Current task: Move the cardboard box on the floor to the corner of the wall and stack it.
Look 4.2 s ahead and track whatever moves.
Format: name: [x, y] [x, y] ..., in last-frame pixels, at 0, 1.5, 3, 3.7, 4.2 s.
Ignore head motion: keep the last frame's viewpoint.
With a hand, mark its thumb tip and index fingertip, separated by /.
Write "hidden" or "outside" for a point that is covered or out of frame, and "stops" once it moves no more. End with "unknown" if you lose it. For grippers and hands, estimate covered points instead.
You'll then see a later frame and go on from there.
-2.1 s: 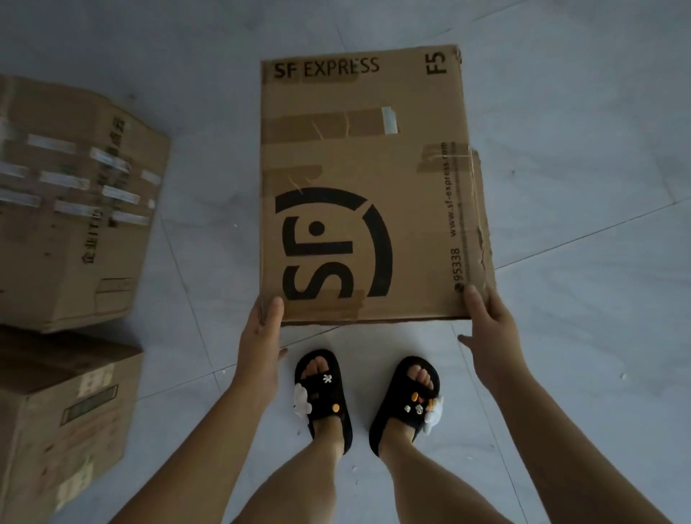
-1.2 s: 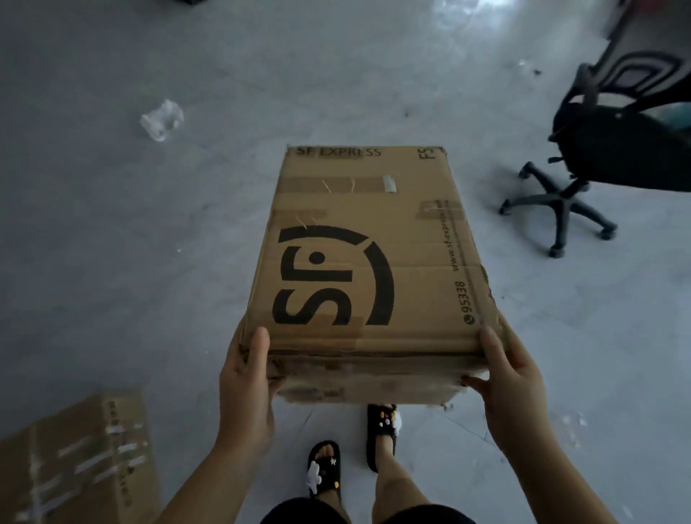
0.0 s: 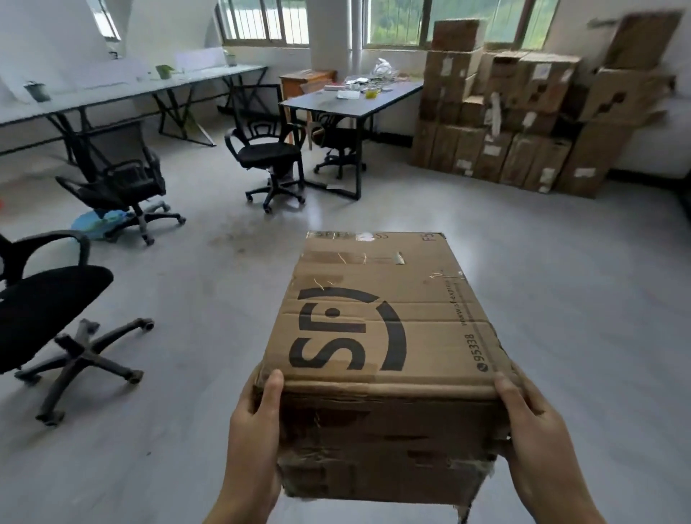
SF Express cardboard box: [383, 357] [502, 170] [541, 70] [554, 34] [566, 57]
left hand: [277, 365]/[286, 358] [474, 114]/[475, 116] [505, 40]/[507, 40] [518, 13]/[519, 13] [540, 11]/[541, 9]
right hand: [497, 367]/[496, 353] [559, 124]/[559, 126] [559, 29]/[564, 27] [563, 3]/[568, 1] [586, 5]/outside

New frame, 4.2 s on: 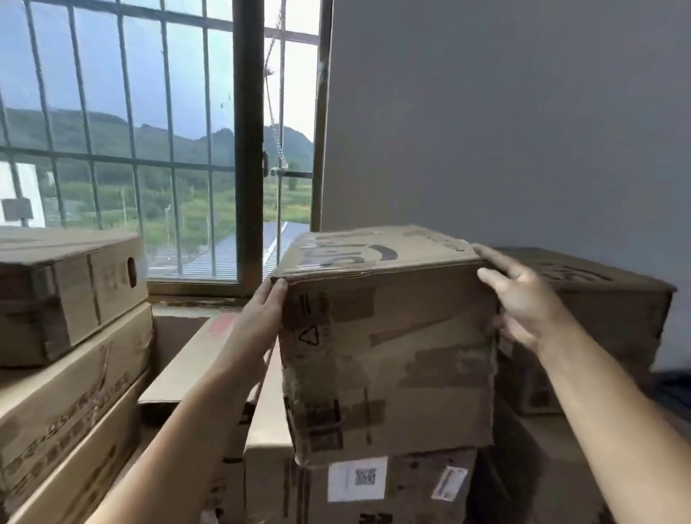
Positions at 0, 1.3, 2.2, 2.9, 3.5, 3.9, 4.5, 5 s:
SF Express cardboard box: [387, 340] [378, 325] [378, 325] hidden hidden hidden hidden hidden
left hand: [280, 276]/[283, 266] [313, 304]/[296, 278] outside unknown
right hand: [475, 271]/[468, 243] [436, 337]/[453, 296] outside unknown

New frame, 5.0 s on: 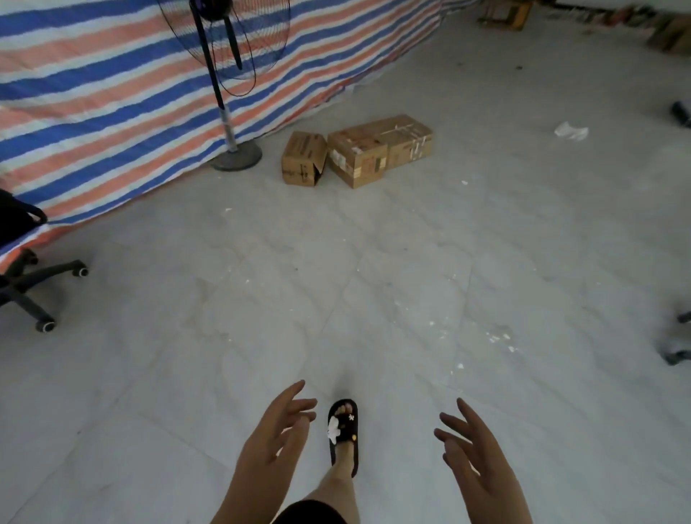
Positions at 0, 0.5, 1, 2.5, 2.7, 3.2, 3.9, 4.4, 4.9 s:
cardboard box with red Chinese lettering: [356, 157] [356, 157] [356, 157] [356, 157] [356, 157] [355, 150] [359, 91] [358, 69] [384, 95]
left hand: [308, 423]/[314, 384] [357, 200]/[365, 179] [409, 114]/[411, 97] [369, 89]/[366, 84] [360, 122]/[356, 123] [354, 148]/[353, 147] [360, 66]/[358, 66] [388, 38]/[384, 38] [441, 56]/[439, 53]
right hand: [444, 448]/[449, 406] [450, 225]/[456, 200] [474, 120]/[475, 97] [402, 78]/[399, 74] [387, 109]/[385, 110] [382, 139]/[380, 140] [379, 59]/[377, 59] [379, 29]/[373, 29] [388, 49]/[381, 49]

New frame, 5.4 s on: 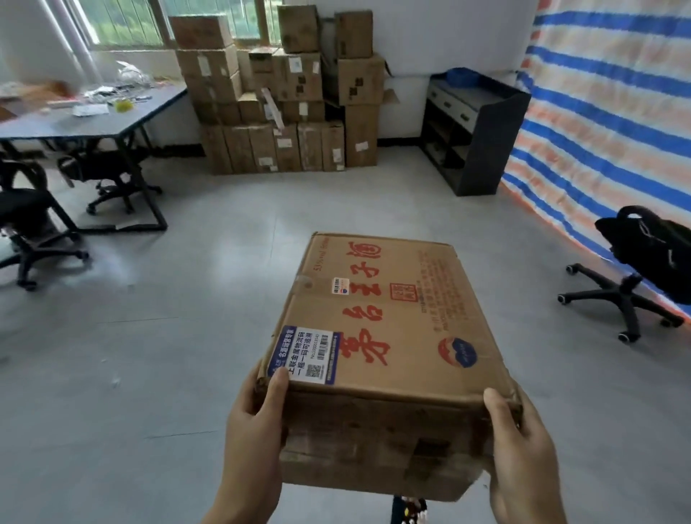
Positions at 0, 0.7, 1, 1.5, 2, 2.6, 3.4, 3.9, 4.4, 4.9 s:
cardboard box with red Chinese lettering: [383, 359] [319, 190] [272, 149] [259, 118] [247, 94] [238, 64] [244, 26] [254, 26] [264, 31] [267, 31]
left hand: [284, 363]/[287, 351] [264, 189]/[265, 185] [224, 144]/[226, 141] [221, 112]/[222, 110] [218, 88]/[218, 86] [211, 56]/[211, 55] [224, 25]/[224, 24] [234, 17]/[235, 15] [245, 17]/[246, 14] [250, 16]/[250, 14]
right hand: [489, 384]/[492, 371] [370, 182]/[377, 182] [318, 143]/[322, 141] [292, 112]/[293, 110] [274, 86]/[274, 83] [256, 56]/[260, 55] [257, 16]/[262, 15] [264, 12]/[269, 12] [272, 23]/[272, 11] [275, 21]/[276, 11]

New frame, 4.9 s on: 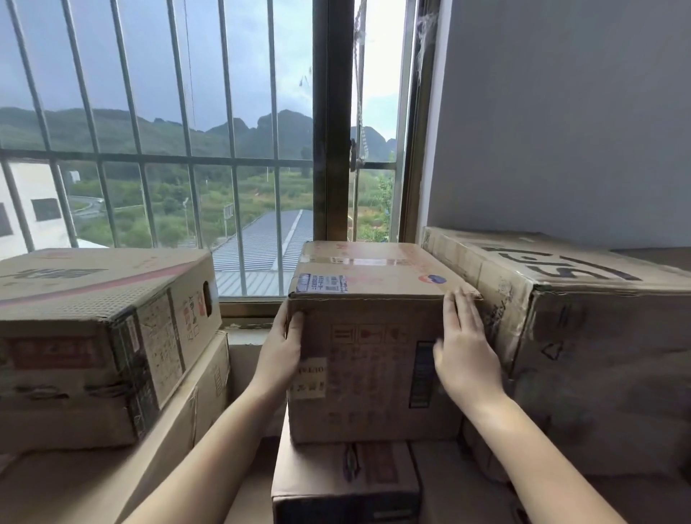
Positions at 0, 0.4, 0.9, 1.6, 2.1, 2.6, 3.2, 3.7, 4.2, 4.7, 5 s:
left hand: [300, 307]/[301, 290] [291, 344]/[285, 319] outside unknown
right hand: [441, 332]/[452, 285] [427, 370]/[440, 319] outside unknown

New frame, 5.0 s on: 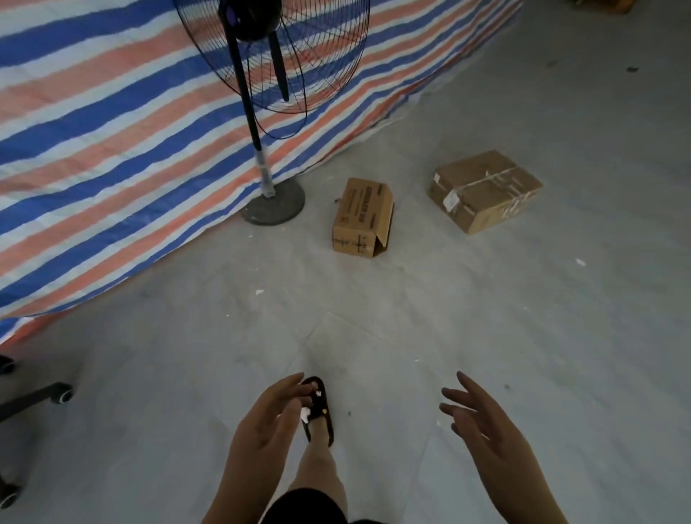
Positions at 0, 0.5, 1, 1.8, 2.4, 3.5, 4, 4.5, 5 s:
small GREENER cardboard box: [363, 217] [363, 217] [363, 217] [362, 216] [365, 173] [240, 206] outside hidden hidden
left hand: [298, 400]/[308, 382] [295, 186]/[305, 173] [345, 131]/[350, 122] [337, 218]/[333, 223] [344, 161]/[345, 158] [278, 213]/[262, 232] outside unknown
right hand: [453, 415]/[454, 379] [388, 197]/[394, 186] [418, 149]/[419, 134] [373, 228]/[379, 229] [391, 162]/[390, 158] [283, 129]/[262, 145] outside unknown

